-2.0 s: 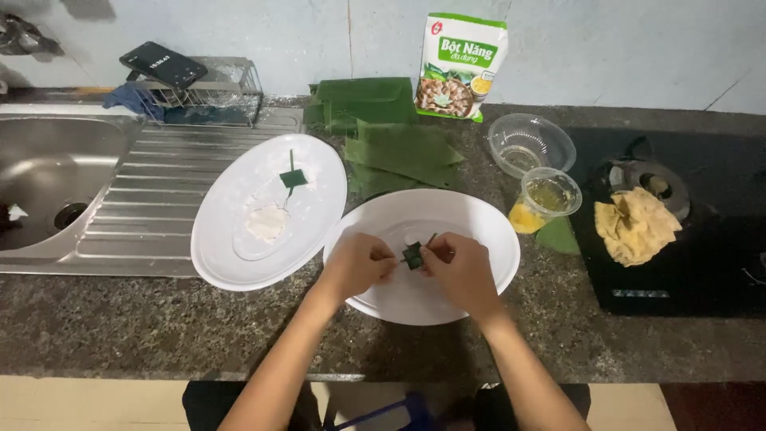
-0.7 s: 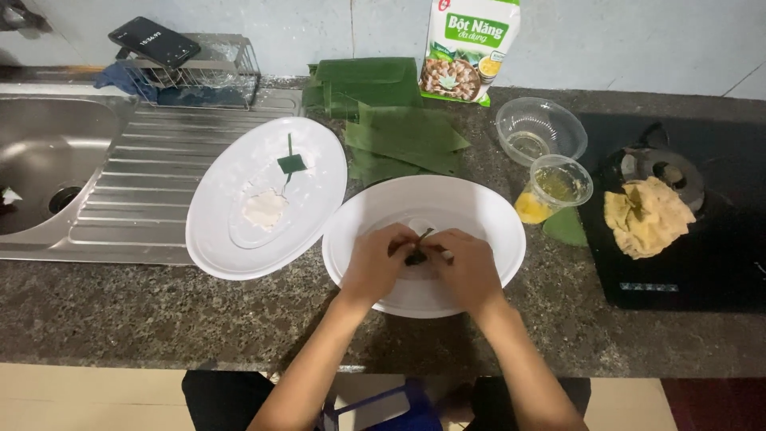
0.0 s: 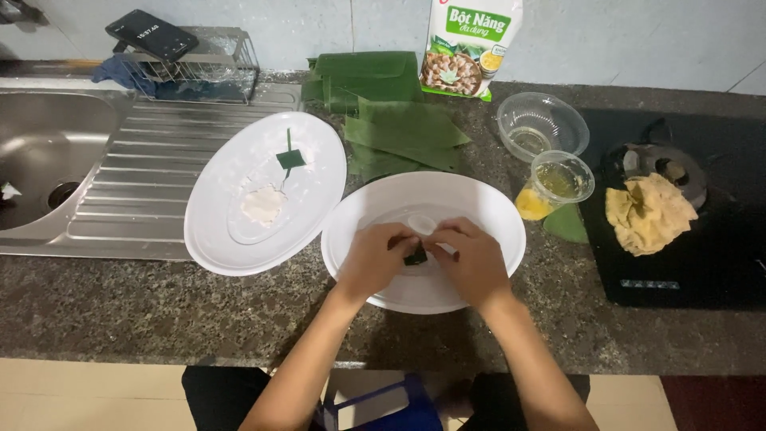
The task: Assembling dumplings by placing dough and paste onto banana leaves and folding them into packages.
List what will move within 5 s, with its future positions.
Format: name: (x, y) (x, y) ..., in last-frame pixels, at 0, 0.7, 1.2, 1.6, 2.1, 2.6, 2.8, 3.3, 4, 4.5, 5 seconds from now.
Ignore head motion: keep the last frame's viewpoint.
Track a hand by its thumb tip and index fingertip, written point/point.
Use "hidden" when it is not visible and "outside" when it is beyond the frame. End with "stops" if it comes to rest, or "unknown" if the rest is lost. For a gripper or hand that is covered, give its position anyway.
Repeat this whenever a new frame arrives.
small tied banana leaf parcel: (415, 255) (413, 258) (412, 260) (415, 255) (417, 251) (412, 250) (410, 249) (410, 247) (416, 238) (410, 232) (406, 229)
left hand: (418, 240)/(422, 238) (415, 243)/(420, 243) (412, 249)/(415, 246) (410, 254)/(414, 250) (412, 255)/(407, 253) (398, 253)/(396, 258) (393, 249)/(395, 256) (395, 249)/(398, 253) (410, 239)/(395, 221) (404, 233)/(384, 216) (411, 237)/(386, 217)
right hand: (434, 246)/(429, 242) (419, 251)/(419, 244) (415, 252)/(418, 241) (420, 246)/(415, 240) (431, 243)/(423, 234) (430, 243)/(421, 244) (432, 246)/(423, 249) (434, 257)/(430, 262) (433, 251)/(427, 242) (422, 236)/(419, 240) (418, 230)/(411, 239)

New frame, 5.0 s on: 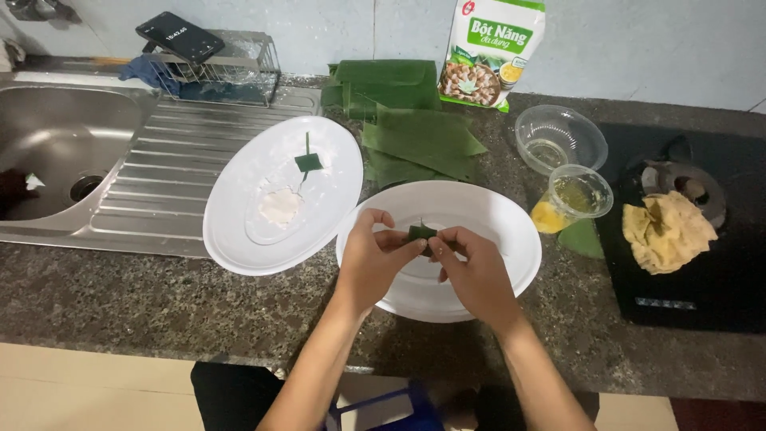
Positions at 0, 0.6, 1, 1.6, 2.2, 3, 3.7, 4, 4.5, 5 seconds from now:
small tied banana leaf parcel: (421, 236) (344, 177) hidden hidden hidden (298, 158) stops
white plastic spoon: (447, 229) (447, 229) (447, 229) (447, 229) (447, 229) (447, 229) (467, 230) (465, 219) (597, 122) (575, 136)
banana leaf strip: hidden hidden hidden hidden hidden hidden (422, 147) (409, 151) (446, 247) (443, 247)
left hand: (427, 245)/(402, 223) (342, 183)/(318, 166) (285, 147)/(291, 139) (296, 172)/(318, 142) (342, 143)/(351, 130) (389, 113)/(385, 119) (394, 137)/(397, 144) (386, 154)/(391, 140) (421, 219)/(422, 214) (416, 223)/(414, 224)
right hand: (433, 238)/(426, 246) (420, 241)/(422, 229) (419, 263)/(417, 241) (416, 266)/(414, 244) (419, 274)/(414, 251) (479, 274)/(474, 261) (480, 252)/(477, 256) (486, 250)/(481, 243) (618, 130)/(613, 124) (596, 136)/(584, 140)

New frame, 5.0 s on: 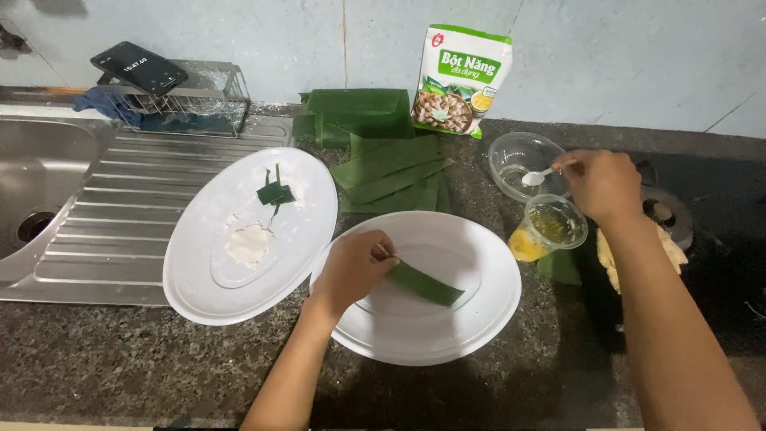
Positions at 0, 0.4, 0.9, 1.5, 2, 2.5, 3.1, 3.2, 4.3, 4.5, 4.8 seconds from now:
white plastic spoon: (549, 171) (541, 179) (449, 276) (457, 270) (454, 268) (448, 263) (449, 280) (450, 278) (437, 254) (375, 234) (271, 232)
banana leaf strip: (424, 283) (417, 280) (415, 281) (418, 281) (418, 280) (419, 280) (417, 281) (418, 280) (422, 280) (406, 277) (406, 277)
left hand: (395, 259)/(393, 260) (392, 263)/(387, 265) (389, 268)/(386, 257) (391, 268)/(387, 257) (391, 268)/(388, 257) (390, 269)/(388, 257) (391, 269)/(387, 259) (392, 270)/(387, 260) (384, 259)/(377, 250) (304, 246)/(301, 243) (206, 276)/(199, 264)
right hand: (568, 165)/(557, 168) (581, 175)/(572, 176) (473, 275)/(468, 275) (482, 267)/(477, 264) (481, 266)/(474, 264) (476, 264)/(464, 261) (481, 271)/(472, 265) (478, 276)/(468, 273) (453, 243)/(449, 230) (394, 230)/(384, 228) (262, 238)/(254, 232)

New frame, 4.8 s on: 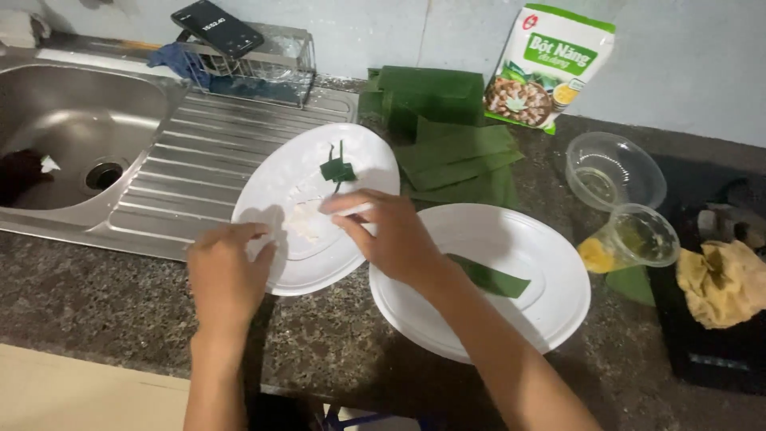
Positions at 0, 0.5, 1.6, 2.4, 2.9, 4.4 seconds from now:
white plastic spoon: (341, 208) (316, 221) (309, 225) (330, 222) (322, 231) (377, 183)
left hand: (266, 244)/(261, 231) (285, 246)/(280, 236) (295, 248)/(291, 238) (298, 245)/(296, 238) (300, 243)/(298, 234) (311, 219)/(322, 231)
right hand: (333, 214)/(326, 206) (316, 219)/(306, 222) (308, 214)/(310, 227) (332, 224)/(328, 221) (326, 229)/(326, 235) (381, 195)/(387, 179)

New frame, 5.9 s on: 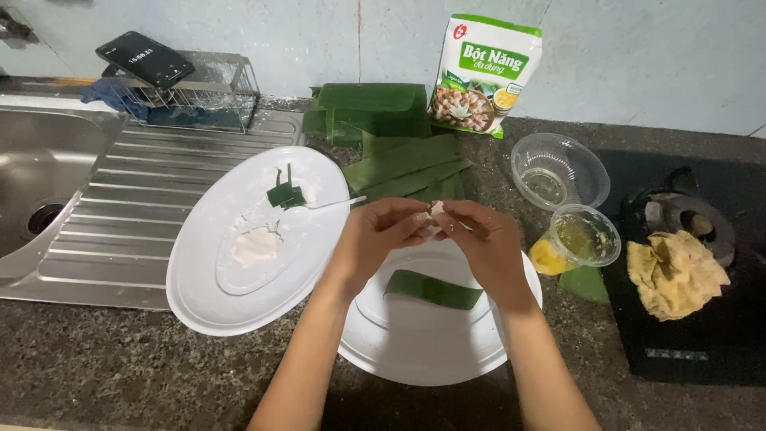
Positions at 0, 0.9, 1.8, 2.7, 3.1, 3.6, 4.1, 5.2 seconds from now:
small piece of white dough: (436, 212) (426, 224) (421, 248) (425, 265) (426, 242) (426, 245) (433, 246) (425, 245)
left hand: (431, 220)/(433, 209) (432, 220)/(429, 208) (424, 254)/(423, 217) (427, 272)/(431, 224) (436, 247)/(433, 209) (441, 250)/(433, 216) (447, 254)/(439, 211) (432, 254)/(430, 211)
right hand: (441, 222)/(438, 208) (432, 233)/(429, 213) (427, 254)/(423, 247) (426, 273)/(420, 261) (426, 250)/(422, 234) (428, 243)/(418, 238) (428, 244)/(419, 238) (428, 256)/(421, 231)

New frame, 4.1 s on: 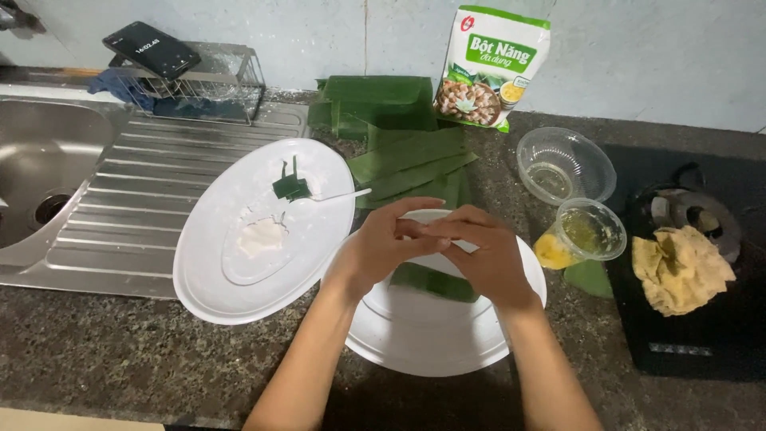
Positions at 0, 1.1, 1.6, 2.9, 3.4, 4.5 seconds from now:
small piece of white dough: (438, 238) (430, 238) (435, 231) (436, 221) (432, 214) (436, 234)
left hand: (452, 246)/(444, 204) (438, 246)/(436, 204) (441, 237)/(441, 219) (453, 227)/(446, 214) (429, 222)/(425, 207) (441, 238)/(428, 201)
right hand: (433, 237)/(424, 231) (432, 249)/(426, 223) (446, 235)/(435, 221) (438, 226)/(438, 201) (453, 218)/(446, 208) (443, 233)/(432, 229)

